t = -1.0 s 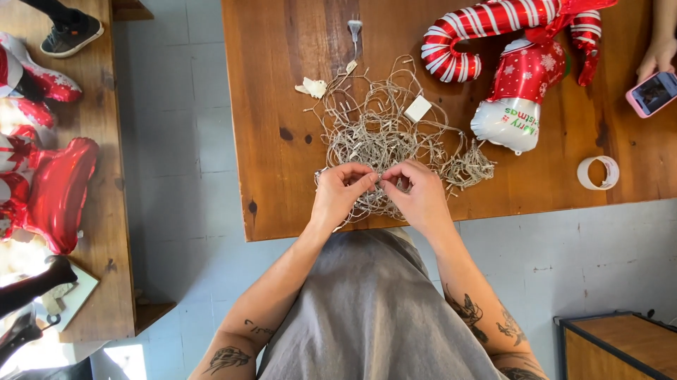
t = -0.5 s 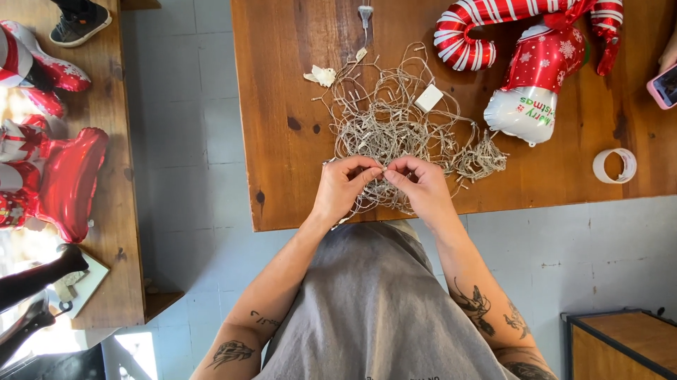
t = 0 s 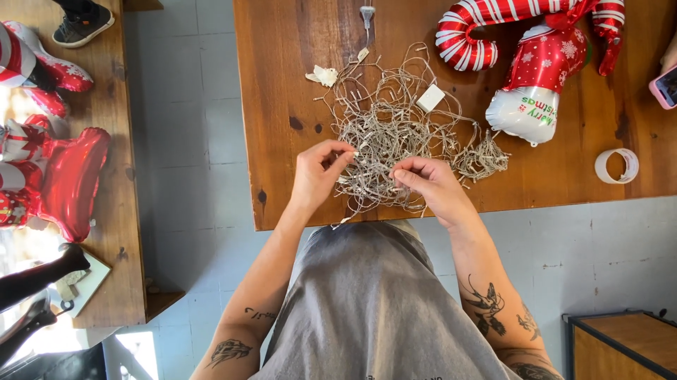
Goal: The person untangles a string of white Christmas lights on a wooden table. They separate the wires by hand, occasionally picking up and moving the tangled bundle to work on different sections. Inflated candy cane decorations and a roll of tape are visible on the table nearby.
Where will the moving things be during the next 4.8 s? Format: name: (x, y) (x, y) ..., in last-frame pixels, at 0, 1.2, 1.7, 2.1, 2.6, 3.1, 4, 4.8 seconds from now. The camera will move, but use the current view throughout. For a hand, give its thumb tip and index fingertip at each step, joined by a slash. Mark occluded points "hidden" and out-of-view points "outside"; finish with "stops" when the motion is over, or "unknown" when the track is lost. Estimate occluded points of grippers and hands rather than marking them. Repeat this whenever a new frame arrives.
left hand: (350, 152)/(354, 146) (321, 84)/(324, 80) (329, 127)/(332, 123) (364, 133)/(372, 133) (362, 151)/(358, 147) (356, 155)/(356, 153) stops
right hand: (393, 170)/(390, 173) (426, 162)/(422, 162) (424, 171)/(421, 167) (412, 160)/(408, 155) (396, 176)/(392, 171) (382, 173)/(377, 169) (362, 160)/(362, 166) (365, 162)/(367, 158)

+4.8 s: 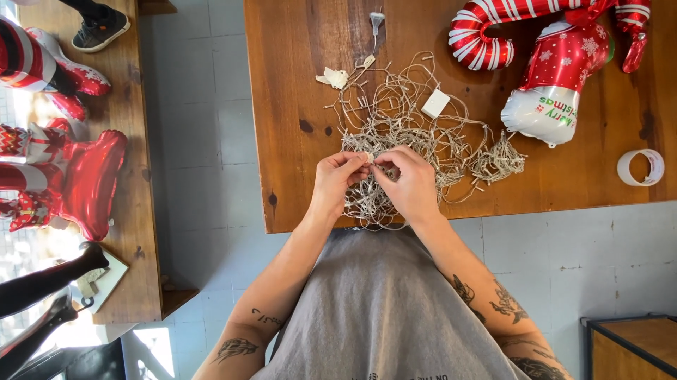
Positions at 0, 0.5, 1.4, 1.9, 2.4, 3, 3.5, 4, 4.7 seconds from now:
left hand: (364, 154)/(367, 155) (371, 155)/(372, 155) (364, 155)/(368, 157) (370, 158)/(371, 157) (374, 165)/(374, 163) stops
right hand: (374, 164)/(375, 160) (379, 158)/(377, 160) (381, 161)/(377, 157) (377, 160)/(375, 159) (382, 161)/(381, 166) (381, 166)/(381, 164) (382, 164)/(384, 167) (387, 165)/(389, 165) (381, 165)/(380, 164)

